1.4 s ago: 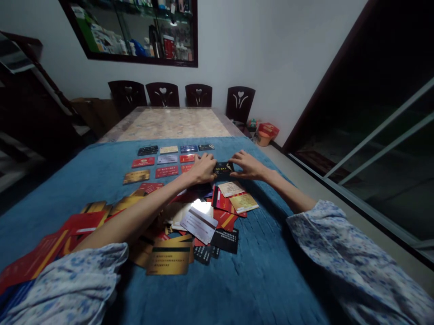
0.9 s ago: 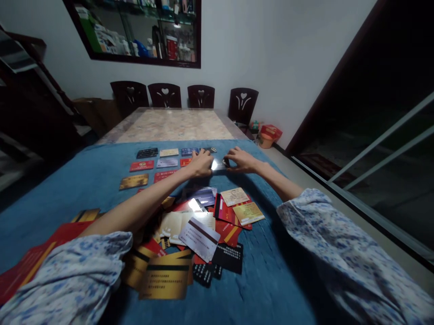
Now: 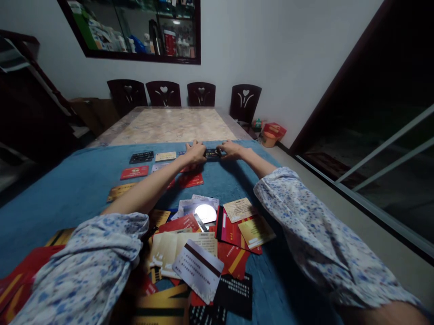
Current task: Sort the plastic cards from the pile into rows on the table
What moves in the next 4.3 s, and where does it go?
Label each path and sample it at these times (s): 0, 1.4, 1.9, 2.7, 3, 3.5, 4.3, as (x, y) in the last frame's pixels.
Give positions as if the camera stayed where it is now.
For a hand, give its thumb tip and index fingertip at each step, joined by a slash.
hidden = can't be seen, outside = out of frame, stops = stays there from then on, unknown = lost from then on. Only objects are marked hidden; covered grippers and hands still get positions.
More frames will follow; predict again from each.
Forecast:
left hand: (204, 160)/(206, 154) (202, 159)/(204, 154) (204, 159)/(210, 155) (213, 176)/(217, 176) (219, 188)/(223, 187) (232, 212)/(229, 213) (233, 215)/(227, 217)
right hand: (222, 159)/(218, 152) (216, 156)/(213, 153) (221, 155)/(214, 149) (235, 171)/(231, 173) (242, 186)/(238, 187) (246, 211)/(239, 205) (244, 213)/(237, 206)

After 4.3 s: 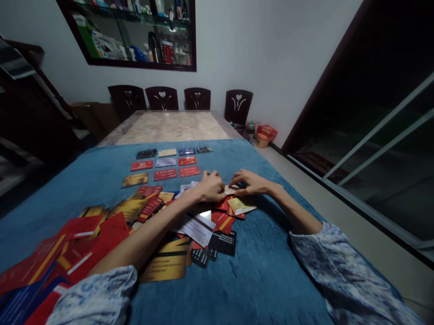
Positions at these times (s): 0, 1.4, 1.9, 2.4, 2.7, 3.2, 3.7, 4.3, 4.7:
cream card with text: (230, 190) (224, 177) (225, 177) (225, 177) (225, 178) (226, 177) (224, 176) (213, 174) (203, 171)
left hand: (224, 195)/(219, 198) (214, 177)/(221, 172) (217, 178)/(220, 174) (216, 184)/(217, 182) (217, 185)/(217, 181) (218, 183)/(217, 180) (216, 181)/(214, 178) (205, 181)/(203, 177) (195, 179)/(193, 176)
right hand: (233, 194)/(228, 190) (233, 177)/(226, 171) (232, 182)/(226, 172) (231, 184)/(226, 172) (231, 184)/(227, 174) (232, 184)/(228, 173) (230, 182)/(226, 171) (220, 181)/(219, 173) (211, 179)/(210, 171)

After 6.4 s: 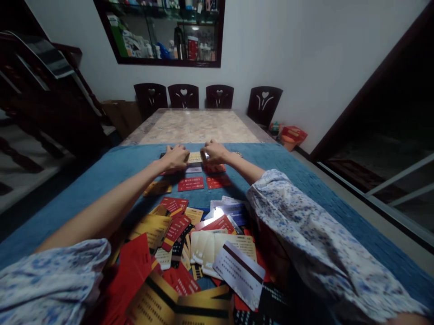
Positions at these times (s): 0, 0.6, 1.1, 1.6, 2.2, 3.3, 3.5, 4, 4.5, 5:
left hand: (187, 164)/(186, 163) (182, 161)/(184, 161) (181, 162)/(183, 163) (181, 163)/(184, 161) (186, 160)/(189, 158) (223, 180)/(226, 180) (229, 189)/(234, 188) (252, 207)/(251, 208) (266, 243)/(263, 223) (260, 230)/(257, 224)
right hand: (205, 165)/(203, 158) (200, 160)/(199, 155) (201, 159)/(199, 158) (201, 160)/(200, 157) (200, 158)/(199, 153) (239, 179)/(235, 180) (247, 185)/(243, 186) (258, 197)/(253, 197) (256, 208)/(259, 209) (264, 207)/(256, 208)

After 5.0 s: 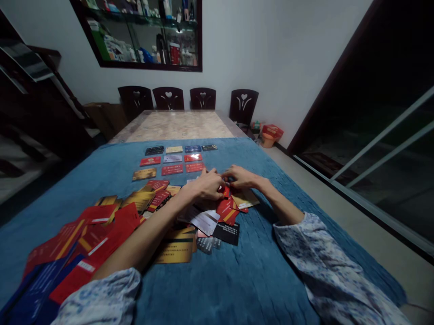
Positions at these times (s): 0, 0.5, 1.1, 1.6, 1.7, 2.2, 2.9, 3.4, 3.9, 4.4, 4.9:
red card with magnetic stripe: (226, 191) (224, 185) (220, 175) (219, 175) (219, 175) (220, 170) (221, 167) (219, 169) stops
left hand: (223, 197)/(222, 195) (216, 187)/(218, 190) (209, 177)/(215, 177) (206, 177)/(213, 176) (205, 177)/(213, 176) (210, 171)/(218, 166) (210, 171)/(213, 172) (208, 171)/(215, 167) (207, 171)/(213, 170) stops
right hand: (230, 184)/(224, 186) (231, 184)/(223, 185) (229, 174)/(223, 177) (230, 174)/(223, 175) (231, 174)/(223, 174) (224, 171)/(217, 169) (225, 168)/(224, 166) (228, 169)/(221, 163) (226, 170)/(222, 169) (225, 175)/(219, 164) (225, 175)/(221, 163)

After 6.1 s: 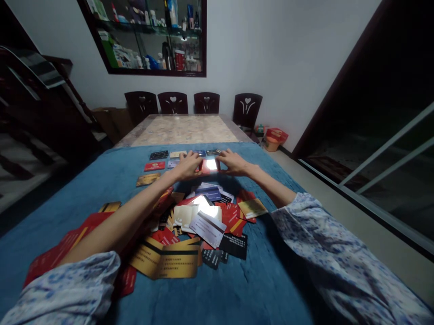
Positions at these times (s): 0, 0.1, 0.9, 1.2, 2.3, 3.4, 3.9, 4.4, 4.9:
red card with magnetic stripe: (210, 166) (207, 165) (198, 160) (197, 161) (197, 162) (197, 166) stops
left hand: (202, 172)/(202, 168) (199, 171)/(198, 168) (189, 166)/(191, 164) (188, 167)/(191, 166) (188, 168)/(192, 164) (192, 189)/(203, 179) (193, 205)/(202, 200) (197, 232)/(209, 225) (200, 226)/(209, 210)
right hand: (219, 172)/(218, 167) (217, 170)/(215, 165) (207, 165)/(203, 160) (206, 165)/(204, 162) (206, 165)/(204, 162) (215, 181)/(209, 177) (217, 202)/(211, 199) (214, 224)/(209, 218) (213, 232)/(206, 213)

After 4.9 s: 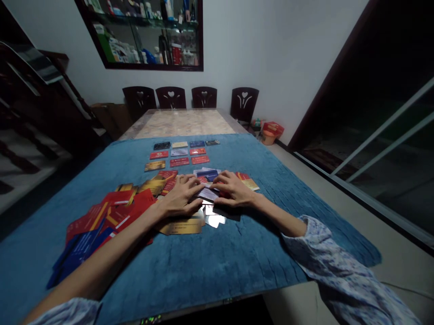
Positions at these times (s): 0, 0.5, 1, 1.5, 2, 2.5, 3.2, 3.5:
pale lavender card with magnetic stripe: (208, 194) (207, 192) (207, 190) (208, 189) (207, 184) (206, 183) (209, 177) (203, 177)
left hand: (202, 200)/(209, 188) (202, 196)/(206, 188) (201, 194)/(206, 190) (202, 194)/(208, 190) (198, 190)/(205, 188) (197, 184)/(202, 185) (196, 182)/(200, 182) (190, 180)/(195, 176)
right hand: (213, 203)/(206, 190) (215, 199)/(209, 190) (214, 191)/(211, 193) (214, 191)/(214, 195) (217, 187)/(211, 188) (217, 184)/(213, 185) (217, 175)/(212, 172) (209, 174)/(205, 173)

